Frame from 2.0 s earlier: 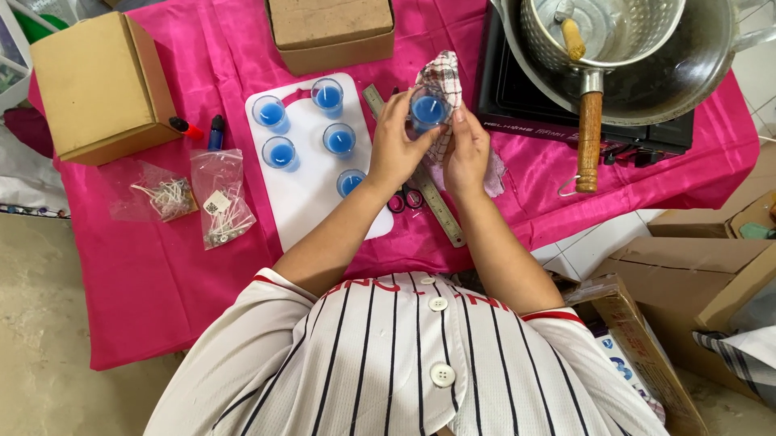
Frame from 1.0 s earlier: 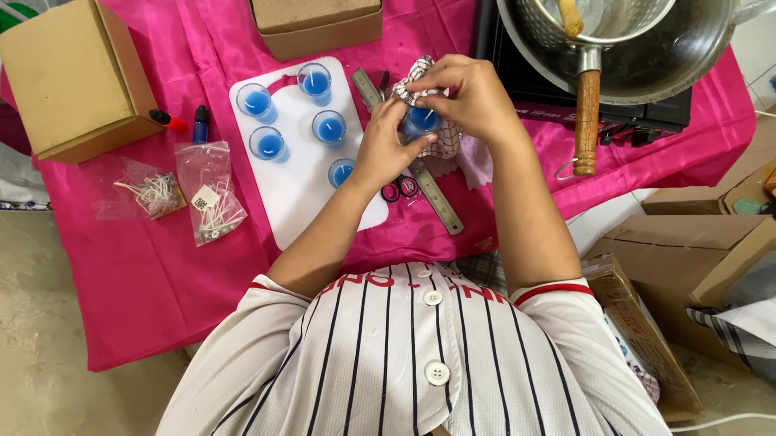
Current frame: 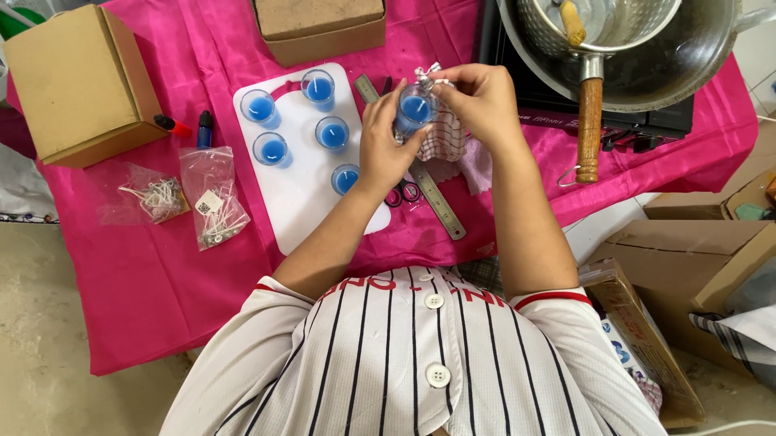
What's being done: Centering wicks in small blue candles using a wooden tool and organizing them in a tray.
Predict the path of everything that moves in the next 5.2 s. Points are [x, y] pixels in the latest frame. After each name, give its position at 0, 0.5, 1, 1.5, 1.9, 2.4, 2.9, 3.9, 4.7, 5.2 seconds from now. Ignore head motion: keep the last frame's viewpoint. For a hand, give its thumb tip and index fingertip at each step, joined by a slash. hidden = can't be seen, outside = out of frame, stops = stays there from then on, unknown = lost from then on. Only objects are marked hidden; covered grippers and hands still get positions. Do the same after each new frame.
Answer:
blue candle in small glass: [415, 109] [403, 94] [429, 91] [421, 95] [416, 102] [421, 102] [413, 101] [424, 117] [391, 113] [330, 155]
checkered cloth: [443, 124] [427, 112] [432, 62] [426, 121] [425, 75] [421, 70] [436, 105] [450, 124] [417, 139] [417, 139]
left hand: [432, 126]/[404, 81] [423, 111]/[389, 68] [426, 123]/[403, 75] [428, 125]/[393, 90] [432, 120]/[394, 76] [432, 127]/[397, 95] [424, 121]/[392, 82] [436, 139]/[416, 91] [407, 134]/[373, 94] [343, 177]/[307, 140]
right hand: [432, 88]/[430, 77] [430, 109]/[433, 96] [428, 113]/[446, 71] [432, 110]/[446, 85] [408, 125]/[436, 85] [432, 111]/[441, 82] [433, 119]/[439, 115] [460, 97]/[448, 89] [415, 117]/[415, 75] [324, 180]/[317, 133]

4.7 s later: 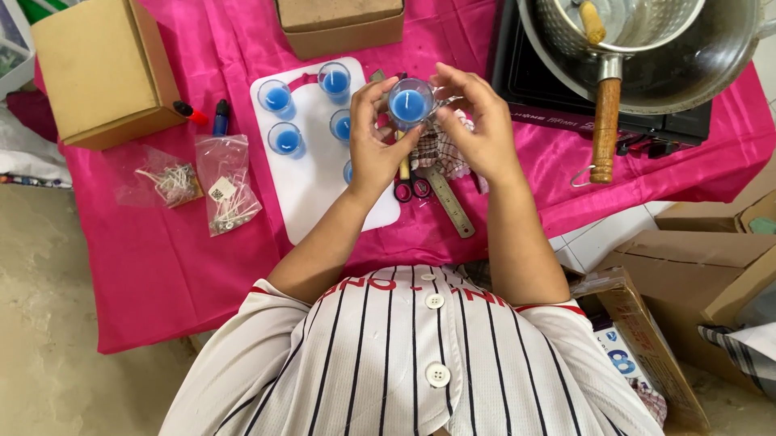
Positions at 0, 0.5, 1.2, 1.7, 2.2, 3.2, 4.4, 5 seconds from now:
blue candle in small glass: [410, 104] [344, 146] [295, 187] [299, 187] [299, 188] [306, 183] stops
blue candle in small glass: [286, 139] [286, 139] [286, 139] [286, 139] [286, 139] [291, 134] [343, 125] [406, 130]
wooden-handled palette knife: [404, 160] [404, 160] [404, 160] [404, 160] [404, 160] [404, 160] [404, 160] [420, 133]
left hand: [425, 126]/[393, 84] [358, 166]/[325, 127] [306, 201]/[276, 175] [312, 202]/[285, 180] [309, 208]/[283, 178] [302, 160]/[277, 121] [360, 149]/[324, 121] [418, 155]/[394, 108]
right hand: [434, 108]/[436, 66] [340, 168]/[336, 120] [305, 207]/[287, 164] [307, 205]/[291, 161] [308, 207]/[288, 162] [306, 153]/[282, 103] [351, 153]/[343, 87] [410, 162]/[415, 140]

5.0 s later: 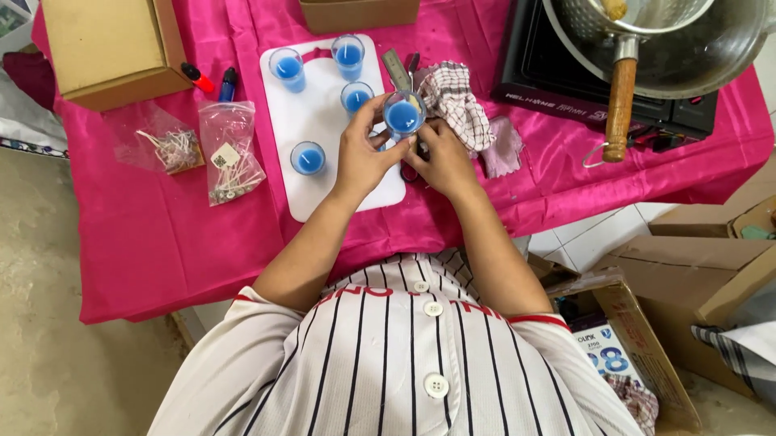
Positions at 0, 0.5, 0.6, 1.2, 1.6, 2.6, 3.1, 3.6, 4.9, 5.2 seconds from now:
blue candle in small glass: [404, 116] [412, 117] [414, 112] [444, 104] [455, 96] [452, 87] [451, 59] [437, 57] stops
wooden-handled palette knife: [417, 124] [442, 114] [447, 111] [488, 95] [513, 117] [503, 129] [537, 25] [487, 67] [474, 90] [474, 91]
left hand: [416, 141]/[392, 95] [424, 142]/[400, 100] [425, 137]/[402, 97] [447, 134]/[423, 93] [454, 128]/[430, 88] [456, 120]/[431, 82] [457, 93]/[435, 59] [447, 90]/[424, 60] stops
right hand: [407, 152]/[412, 130] [413, 150]/[417, 143] [419, 140]/[420, 129] [487, 132]/[505, 110] [516, 146]/[532, 129] [505, 147]/[513, 139] [549, 41]/[556, 22] [482, 76]/[499, 70] [466, 100]/[480, 97] [467, 99]/[480, 96]

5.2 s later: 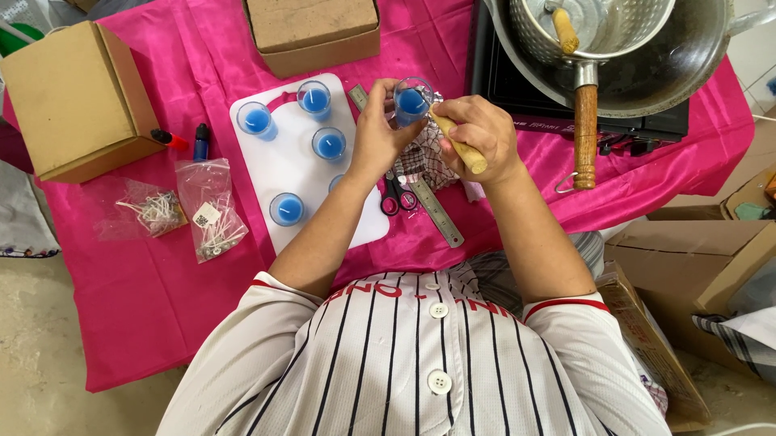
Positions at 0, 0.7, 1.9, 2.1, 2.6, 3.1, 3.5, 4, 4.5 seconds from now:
blue candle in small glass: [411, 101] [412, 100] [361, 88] [351, 87] [361, 93] [374, 98] [404, 96] stops
wooden-handled palette knife: [450, 131] [452, 128] [456, 153] [439, 176] [490, 144] [499, 131] [481, 75] [473, 113] [466, 120]
left hand: [429, 121]/[405, 91] [431, 121]/[404, 91] [386, 107]/[350, 83] [376, 105]/[338, 81] [386, 112]/[346, 87] [396, 120]/[362, 87] [419, 121]/[398, 83] [422, 116]/[400, 82] [425, 117]/[403, 82]
right hand: [443, 139]/[456, 135] [447, 142]/[460, 134] [479, 168]/[481, 166] [462, 189]/[452, 179] [565, 151]/[512, 109] [549, 149]/[526, 124] [483, 100]/[500, 94] [477, 115]/[494, 118] [463, 121]/[474, 121]

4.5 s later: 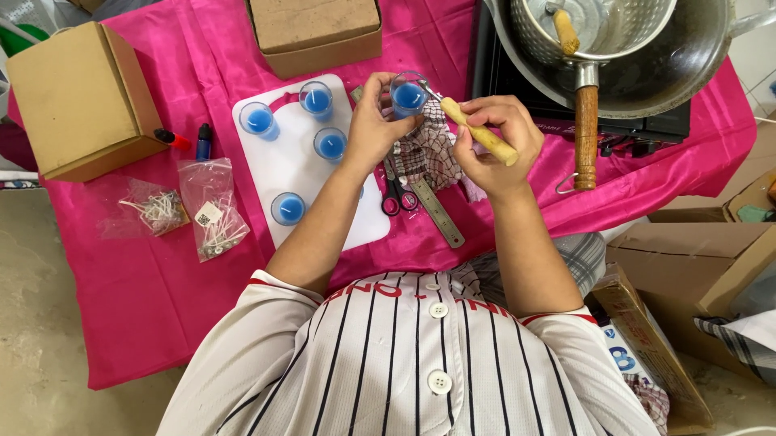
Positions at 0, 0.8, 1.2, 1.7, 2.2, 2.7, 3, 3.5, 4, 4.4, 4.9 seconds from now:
blue candle in small glass: [407, 94] [408, 96] [393, 95] [432, 148] [398, 121] [402, 108] [407, 99] stops
wooden-handled palette knife: [464, 120] [463, 121] [479, 108] [462, 122] [480, 114] [494, 111] [475, 115] stops
left hand: [424, 117]/[402, 83] [423, 117]/[403, 85] [411, 115]/[386, 83] [437, 179]/[435, 129] [411, 149]/[394, 104] [414, 133]/[395, 92] [421, 123]/[398, 86] stops
right hand: [462, 121]/[472, 121] [460, 125]/[471, 124] [488, 117]/[498, 119] [466, 127]/[478, 130] [494, 121]/[503, 122] [516, 119]/[560, 119] [482, 121]/[523, 123] [471, 126]/[508, 127] [474, 126]/[511, 128] stops

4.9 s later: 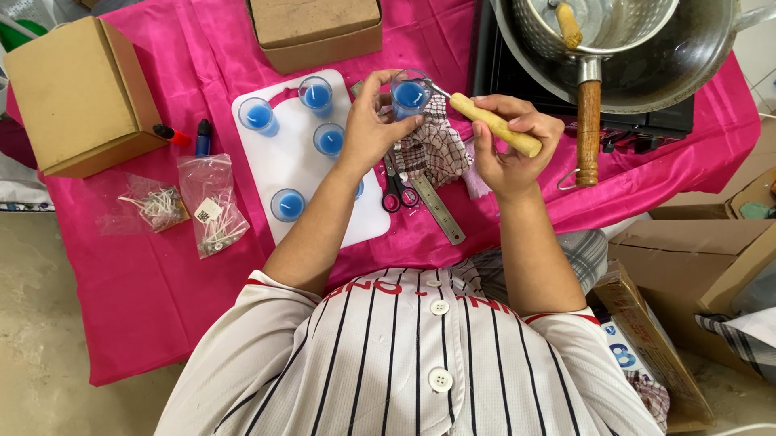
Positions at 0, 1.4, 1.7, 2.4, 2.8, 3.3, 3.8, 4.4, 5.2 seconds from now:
blue candle in small glass: [410, 93] [371, 125] [374, 124] [403, 124] [402, 119] [400, 107] [406, 113] [410, 117] [408, 119]
checkered cloth: [432, 140] [432, 140] [411, 126] [415, 132] [419, 124] [433, 123] [432, 133] [439, 136] [441, 135]
wooden-handled palette knife: [474, 113] [376, 168] [386, 169] stops
left hand: [423, 120]/[403, 80] [387, 152]/[365, 109] [390, 150]/[367, 108] [413, 148]/[378, 100] [411, 138]/[380, 101] [414, 132]/[385, 95] [419, 135]/[395, 97] [422, 139]/[398, 103] [420, 142]/[398, 106]
right hand: [478, 123]/[516, 125] [403, 172]/[384, 168] [420, 148]/[414, 118] [414, 103]/[402, 87] [429, 102]/[417, 84] [452, 89]/[447, 74] [411, 83]/[406, 84] [410, 92]/[416, 88] [417, 94]/[411, 91]

